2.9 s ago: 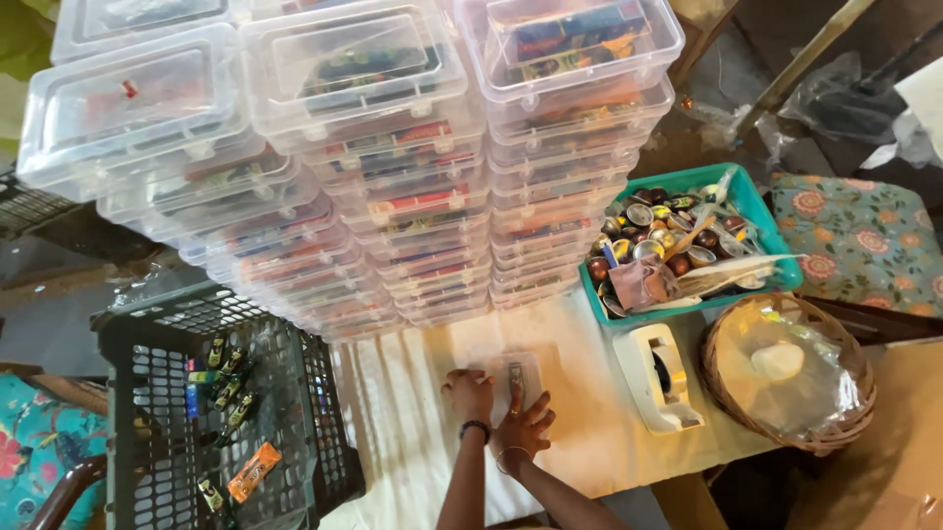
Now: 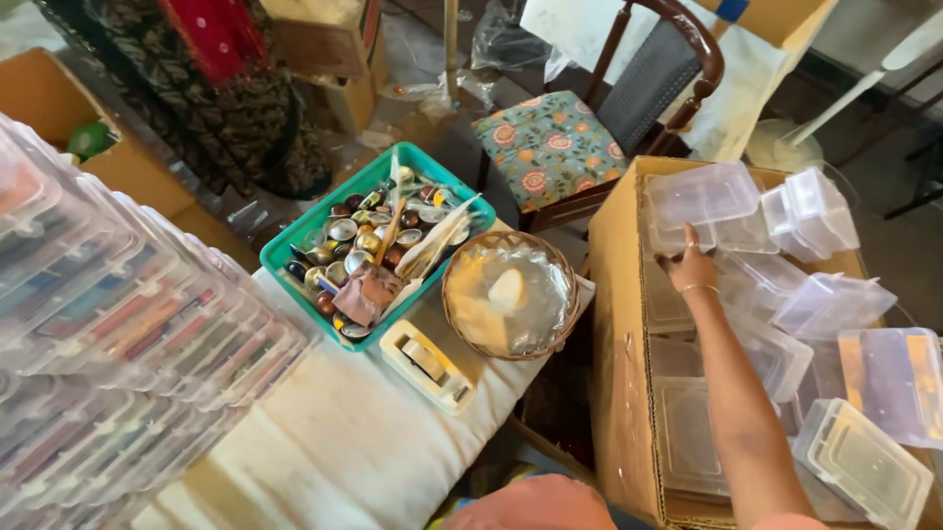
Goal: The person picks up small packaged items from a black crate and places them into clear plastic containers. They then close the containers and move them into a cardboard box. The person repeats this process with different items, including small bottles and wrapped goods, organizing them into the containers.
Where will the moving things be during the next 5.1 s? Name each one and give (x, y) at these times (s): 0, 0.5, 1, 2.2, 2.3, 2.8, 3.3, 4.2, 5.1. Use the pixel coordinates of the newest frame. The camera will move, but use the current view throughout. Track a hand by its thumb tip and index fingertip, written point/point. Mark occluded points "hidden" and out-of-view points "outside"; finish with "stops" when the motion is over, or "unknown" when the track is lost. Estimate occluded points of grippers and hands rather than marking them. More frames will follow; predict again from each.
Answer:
clear plastic lidded container: (703, 200) (736, 199) (391, 425) (304, 472) stops
small clear plastic bag: hidden hidden hidden (513, 284) (495, 316) (422, 403) (378, 478) outside outside
right hand: (656, 260)/(682, 228) (761, 248)/(752, 251) (459, 422)/(460, 402) (500, 281)/(498, 274) (494, 296)/(487, 299) (432, 363)/(420, 381) (389, 445)/(384, 451) outside/(297, 518) outside

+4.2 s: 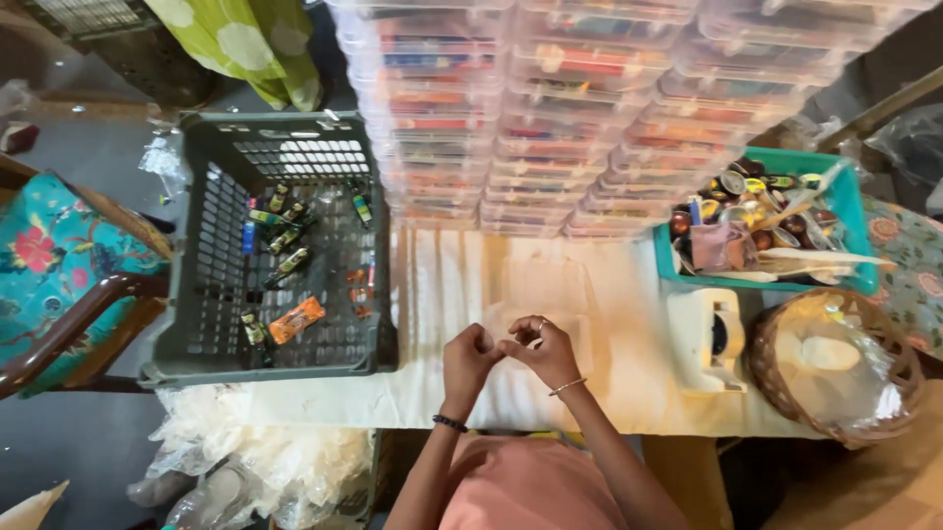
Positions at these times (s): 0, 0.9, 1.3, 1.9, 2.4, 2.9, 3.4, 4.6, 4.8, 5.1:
small clear plastic bag: (498, 361) (456, 335) (456, 330) (455, 323) (455, 317) (456, 331) (459, 327) (446, 312) (441, 306) (434, 305)
orange snack packet: (296, 319) (296, 319) (296, 319) (300, 326) (434, 247) (462, 331) hidden (432, 308) (425, 307) (423, 307)
small red, white and blue toothpaste tube: (371, 274) (371, 274) (403, 269) (450, 263) (490, 257) (487, 330) (493, 348) (450, 305) (445, 295) (441, 291)
left hand: (506, 345)/(484, 350) (456, 328)/(463, 304) (440, 322)/(448, 290) (440, 325)/(437, 290) (464, 333)/(469, 299) (470, 330)/(468, 301) (472, 321)/(466, 295) (448, 344)/(455, 332) (452, 345)/(456, 337) (449, 348)/(453, 339)
right hand: (508, 344)/(517, 332) (411, 271)/(396, 267) (388, 294)/(388, 293) (341, 336)/(331, 321) (471, 271)/(472, 260) (472, 336)/(473, 326) (488, 346)/(482, 334) (474, 326)/(473, 322) (475, 317)/(470, 320) (476, 318)/(461, 321)

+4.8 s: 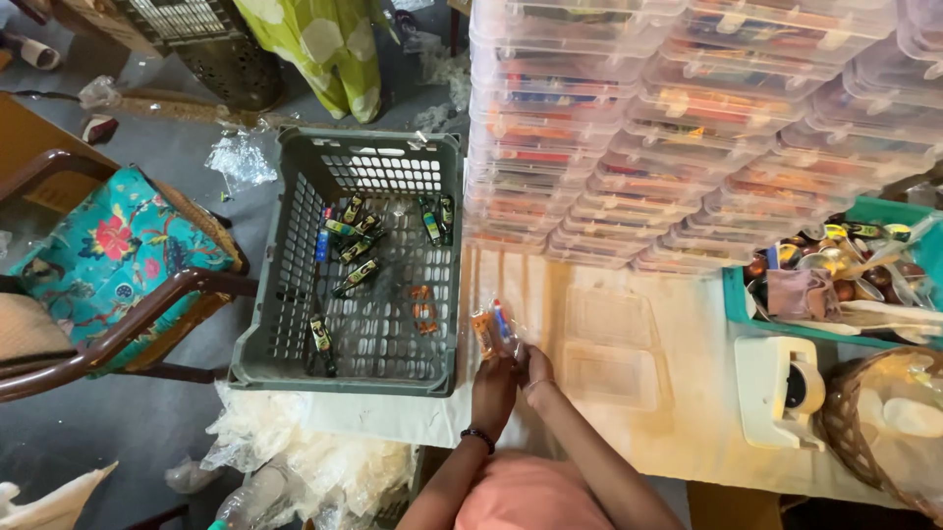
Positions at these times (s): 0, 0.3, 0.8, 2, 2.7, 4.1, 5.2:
clear plastic lidded container: (610, 349) (610, 349) (610, 349) (610, 349) (591, 350) (609, 384) hidden
small clear plastic bag: (497, 331) (492, 331) (494, 333) (574, 370) (572, 377) (591, 385) hidden
orange snack packet: (483, 333) (483, 333) (487, 334) (572, 378) (569, 384) (590, 389) hidden
small red, white and blue toothpaste tube: (501, 321) (499, 317) (500, 320) (571, 359) (575, 367) (592, 372) hidden
left hand: (508, 373)/(512, 366) (505, 377)/(510, 368) (490, 363)/(485, 365) (619, 421)/(616, 429) (556, 394)/(556, 357) (565, 417)/(571, 351) unknown
right hand: (526, 345)/(520, 347) (528, 347)/(514, 348) (524, 327)/(529, 324) (602, 352)/(597, 340) (615, 384)/(605, 365) (610, 428)/(616, 359) unknown

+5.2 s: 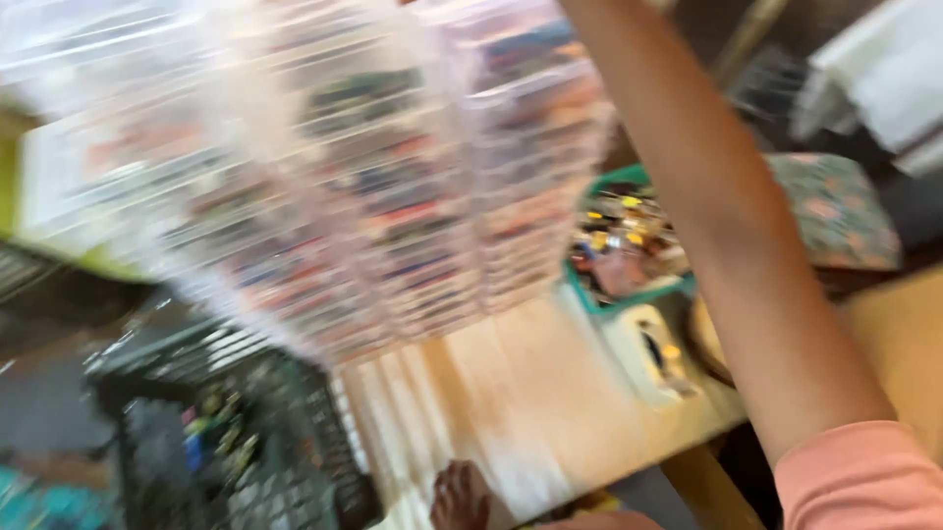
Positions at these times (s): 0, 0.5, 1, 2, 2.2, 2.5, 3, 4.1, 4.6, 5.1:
clear plastic lidded container: hidden hidden outside (563, 338) stops
small clear plastic bag: hidden hidden hidden (763, 306) (692, 312) (570, 365) (510, 406) hidden hidden hidden
black plastic crate: (228, 434) (228, 434) (228, 434) (228, 434) (228, 434) (228, 434) (228, 434) (248, 465) (248, 456) (260, 443)
orange snack packet: (310, 451) (310, 451) (310, 451) (310, 451) (310, 451) (310, 451) (310, 451) (310, 451) (427, 426) (242, 463)

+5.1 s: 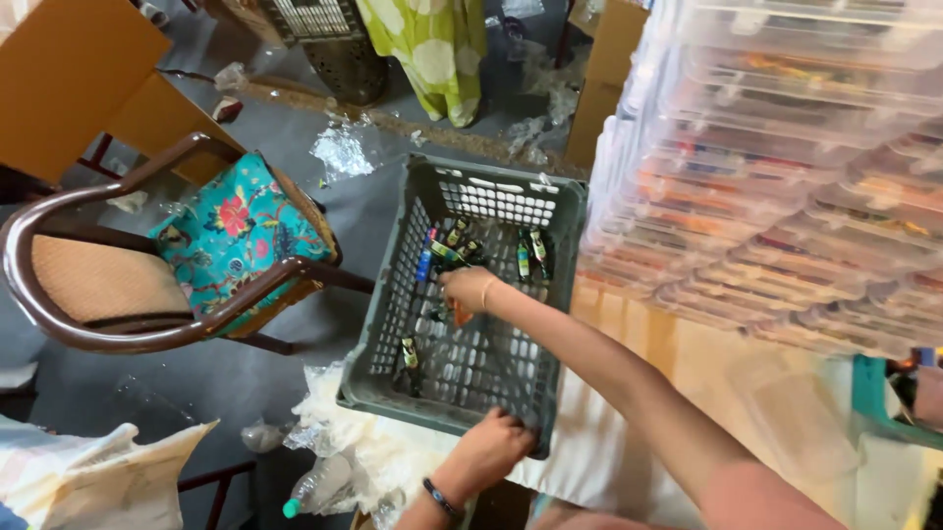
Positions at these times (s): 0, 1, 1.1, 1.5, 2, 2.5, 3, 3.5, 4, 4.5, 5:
small clear plastic bag: hidden hidden hidden hidden (660, 436) (649, 429) (627, 407) (636, 398) (629, 393) (645, 407) (632, 426)
orange snack packet: (460, 309) (583, 327) (597, 330) (657, 339) (749, 502) (721, 482) (748, 479) (730, 459) (483, 337) stops
slim blue and red box: (426, 259) (472, 304) (475, 308) (692, 292) (770, 518) (760, 491) (816, 485) (756, 445) (778, 456) (746, 478) (722, 452)
dark green bottle-shaped sachet: hidden hidden hidden (644, 324) (724, 479) (703, 457) (719, 464) (707, 452) (714, 457) (701, 454) (704, 437)
left hand: (518, 451)/(521, 447) (518, 452)/(518, 451) (516, 449)/(516, 450) (566, 483)/(586, 450) (663, 479)/(666, 438) (624, 433)/(637, 413) (629, 438)/(627, 438) (615, 429)/(627, 401) (617, 407)/(621, 380) (632, 420)/(637, 397) (636, 423)/(637, 424)
right hand: (458, 309)/(452, 306) (452, 324)/(453, 318) (460, 331)/(457, 326) (647, 312)/(652, 309) (745, 473)/(741, 485) (740, 464)/(728, 469) (774, 466)/(762, 456) (753, 449)/(757, 439) (684, 466)/(684, 413) (697, 473)/(711, 447) (711, 440)/(716, 432)

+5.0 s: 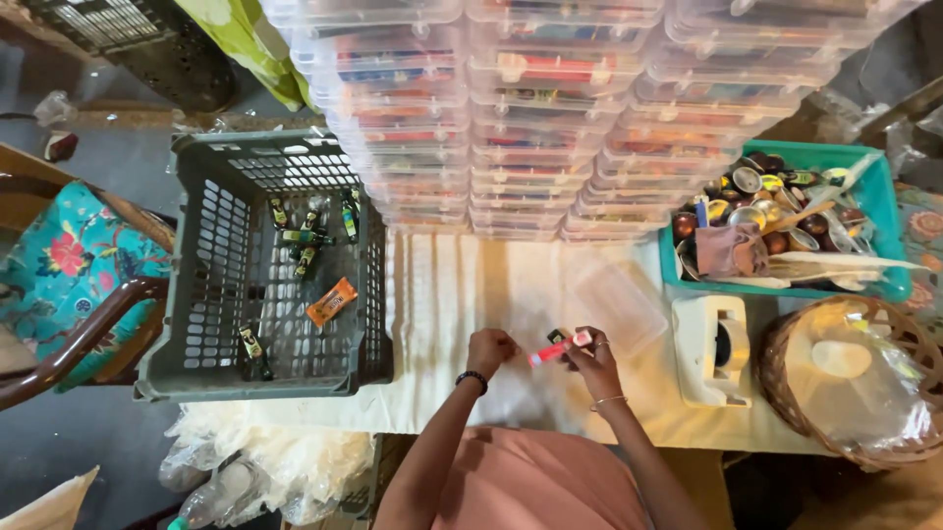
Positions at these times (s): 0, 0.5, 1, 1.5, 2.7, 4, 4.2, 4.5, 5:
clear plastic lidded container: (619, 306) (619, 306) (619, 306) (619, 306) (619, 306) (619, 306) (619, 306) (595, 323) (581, 377)
small clear plastic bag: (510, 350) (514, 329) (518, 336) (482, 321) (483, 317) (472, 334) stops
slim blue and red box: (558, 347) (548, 339) (537, 351) hidden (484, 308) (481, 320) stops
dark green bottle-shaped sachet: (560, 340) (552, 332) (560, 334) (574, 355) (549, 361) (475, 338) stops
left hand: (513, 346)/(514, 347) (511, 342)/(506, 340) (518, 338)/(512, 322) (522, 344)/(517, 312) (506, 347)/(476, 315) (493, 372)/(492, 372) (495, 374)/(494, 373) (515, 375)/(517, 364) (556, 376)/(561, 348)
right hand: (570, 342)/(577, 334) (559, 347)/(569, 338) (542, 346)/(544, 338) (537, 348)/(532, 338) (549, 374)/(559, 364) (554, 332)/(554, 314) (605, 329)/(642, 291) (605, 353)/(634, 310) (606, 385)/(603, 363)

